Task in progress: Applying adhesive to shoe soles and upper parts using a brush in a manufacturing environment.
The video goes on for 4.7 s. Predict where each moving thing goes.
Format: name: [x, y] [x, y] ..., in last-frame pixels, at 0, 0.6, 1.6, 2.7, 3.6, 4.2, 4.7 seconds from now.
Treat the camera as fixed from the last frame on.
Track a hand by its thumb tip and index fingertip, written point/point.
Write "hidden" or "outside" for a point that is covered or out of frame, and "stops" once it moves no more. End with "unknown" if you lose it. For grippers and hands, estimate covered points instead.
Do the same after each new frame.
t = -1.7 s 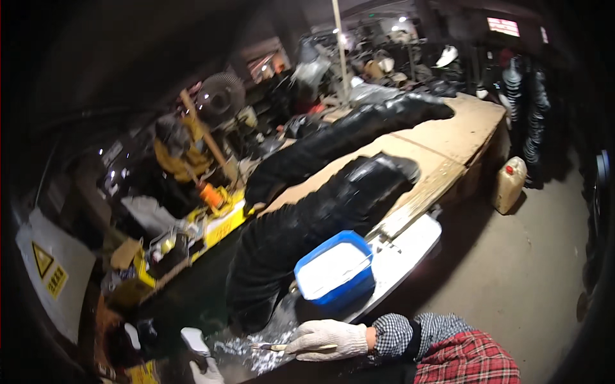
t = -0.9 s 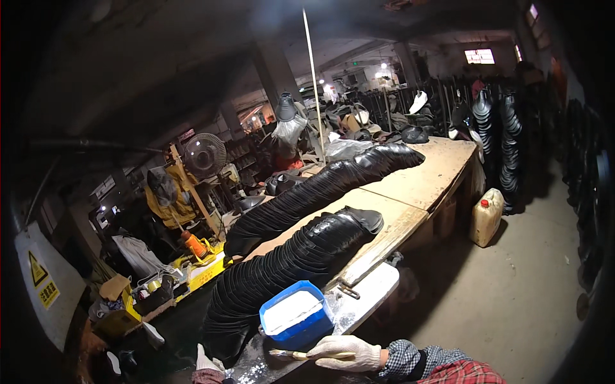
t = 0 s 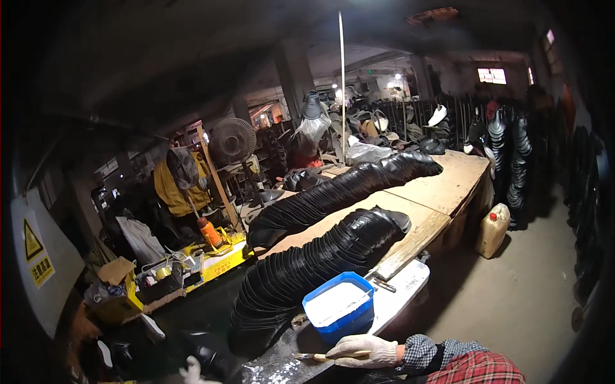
wooden-handled glue brush: [327, 356] [330, 359] [359, 302] [365, 311] [258, 366] outside [273, 357]
black shoe upper: [204, 353] [221, 371] [253, 377] [242, 382] outside [208, 379] outside
left hand: [191, 360]/[192, 350] [206, 378]/[200, 372] [385, 234]/[382, 223] [249, 377]/[236, 359] outside outside outside
right hand: [340, 364]/[328, 355] [338, 365]/[327, 357] [354, 303]/[359, 299] [360, 311]/[360, 311] [263, 364]/[261, 362] outside [278, 356]/[275, 353]

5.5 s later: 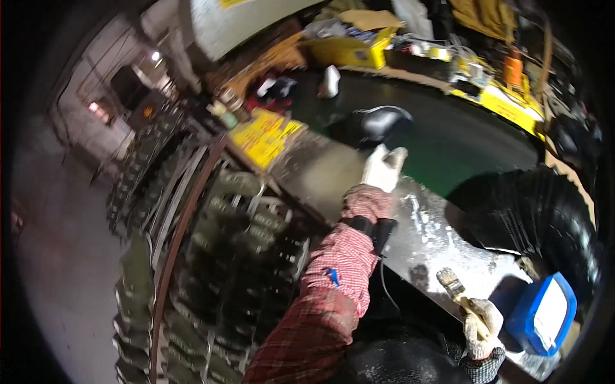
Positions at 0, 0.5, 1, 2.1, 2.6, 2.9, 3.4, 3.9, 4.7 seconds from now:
wooden-handled glue brush: [464, 302] [434, 296] [444, 327] [520, 343] [424, 312] [414, 275] [429, 325] [430, 255] [508, 354]
black shoe upper: [377, 127] [345, 98] stops
green shoe with white sole: [133, 317] [133, 317] [139, 267] [388, 258] [394, 273] [396, 267] [399, 257] [387, 269] [353, 94]
black shoe upper: hidden hidden hidden hidden hidden hidden hidden [458, 215] [495, 223]
left hand: [401, 154]/[401, 152] [114, 327]/[108, 316] [128, 280]/[136, 260] [347, 272]/[379, 305] [356, 276]/[388, 283] [353, 279]/[381, 287] [357, 268]/[390, 284] [342, 272]/[371, 285] [476, 178]/[481, 191]
right hand: [467, 318]/[472, 305] [449, 305]/[447, 295] [447, 344]/[448, 331] [526, 343]/[526, 337] [425, 320]/[432, 308] [404, 282]/[409, 270] [439, 337]/[437, 321] [439, 267]/[439, 252] [494, 361]/[509, 346]

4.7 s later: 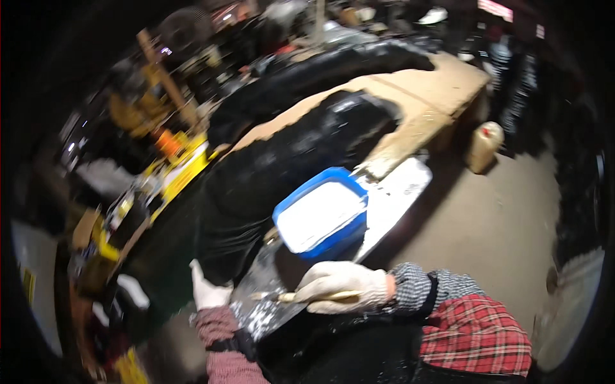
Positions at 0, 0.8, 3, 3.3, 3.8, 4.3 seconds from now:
wooden-handled glue brush: [312, 297] [356, 215] [241, 322] [271, 313] [270, 327] [274, 264]
black shoe upper: [221, 266] [201, 329] [198, 359] [161, 301] [126, 310] [126, 310]
left hand: [192, 262]/[209, 255] [197, 343]/[180, 327] [210, 367]/[203, 357] [182, 306]/[187, 317] unknown
right hand: [315, 312]/[298, 299] [345, 218]/[354, 211] [263, 328]/[245, 321] [281, 312]/[270, 306] [281, 322]/[275, 317] [302, 264]/[294, 263]

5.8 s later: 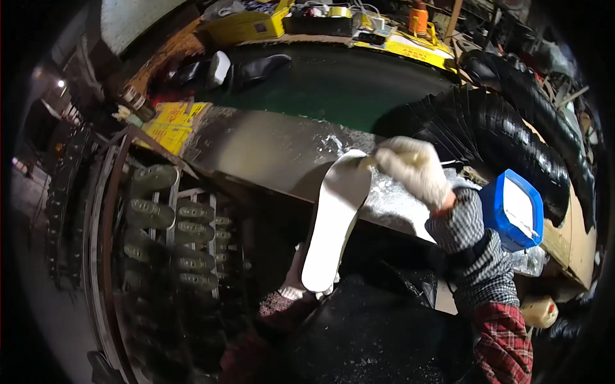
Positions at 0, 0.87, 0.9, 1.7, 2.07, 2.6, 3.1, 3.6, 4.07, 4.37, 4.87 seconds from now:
wooden-handled glue brush: [384, 160] [412, 178] [416, 170] [365, 209] [477, 226] [547, 219] [532, 219] [529, 238] [389, 144] [419, 148] [407, 229]
green shoe with white sole: [336, 221] [336, 223] [337, 222] [279, 180] [250, 65] stops
black shoe upper: hidden hidden hidden [429, 147] [429, 147] [403, 147] [374, 148] [291, 160] [314, 208] [319, 197] [346, 167]
left hand: [292, 242]/[330, 245] [288, 241]/[334, 251] [289, 241]/[332, 251] [262, 191]/[291, 206] [329, 112]/[343, 134] [360, 107]/[366, 108] [308, 167]/[306, 144] [289, 183]/[293, 187] [303, 217]/[306, 210] [321, 209]/[324, 202] [316, 175]/[322, 176]
right hand: [376, 167]/[373, 167] [412, 194]/[405, 184] [415, 185]/[411, 172] [363, 212]/[348, 195] [472, 239]/[470, 223] [542, 230]/[545, 215] [528, 217]/[529, 216] [534, 233]/[532, 230] [399, 172]/[392, 157] [422, 167]/[415, 152] [417, 242]/[410, 235]

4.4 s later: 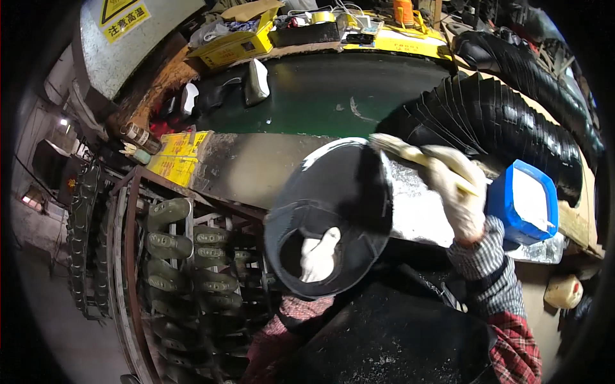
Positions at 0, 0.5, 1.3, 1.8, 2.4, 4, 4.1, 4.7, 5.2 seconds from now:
wooden-handled glue brush: [423, 161] [417, 244] [439, 228] [399, 244] [427, 263] [371, 209] [362, 237] [372, 289] [421, 200]
black shoe upper: [329, 217] [349, 180] [315, 138] [251, 79] stops
green shoe with white sole: outside outside outside outside [119, 373] [346, 238] [347, 237] [343, 234] [344, 240]
left hand: [334, 225]/[337, 218] [326, 193]/[332, 193] [333, 164]/[332, 157] [145, 334]/[132, 326] outside/[126, 378] [313, 257]/[346, 259] [313, 256]/[347, 258] [303, 258]/[339, 255] [307, 261]/[336, 255]
right hand: [428, 182]/[419, 166] [428, 257]/[420, 249] [446, 241]/[444, 225] [419, 249]/[417, 238] [443, 266]/[439, 259] [378, 213]/[373, 203] [367, 247]/[364, 233] [390, 299]/[382, 284] [417, 215]/[408, 203]

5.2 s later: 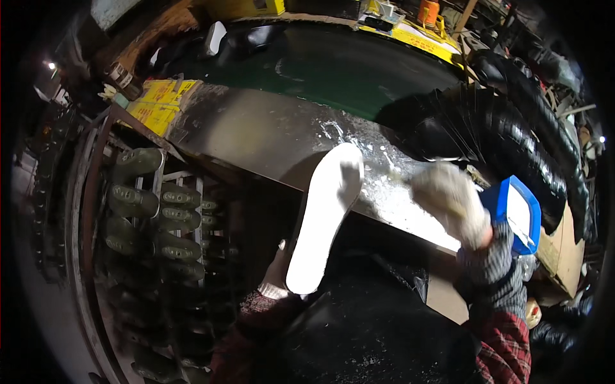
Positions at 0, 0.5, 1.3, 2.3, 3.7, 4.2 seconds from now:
wooden-handled glue brush: [423, 187] [373, 252] [282, 155] [333, 152] [546, 232] [528, 253]
green shoe with white sole: [324, 219] [286, 122] [259, 39] stops
black shoe upper: hidden [404, 124] [404, 124] [404, 124] [445, 135] [342, 147]
left hand: [280, 237]/[313, 234] [258, 157]/[268, 150] [244, 245]/[254, 255] [240, 230]/[247, 240] [445, 145]/[434, 111] [325, 163]/[320, 135]
right hand: [416, 202]/[410, 188] [384, 276]/[374, 263] [288, 171]/[277, 158] [342, 169]/[330, 148] [547, 229]/[546, 226] [527, 251]/[529, 250]

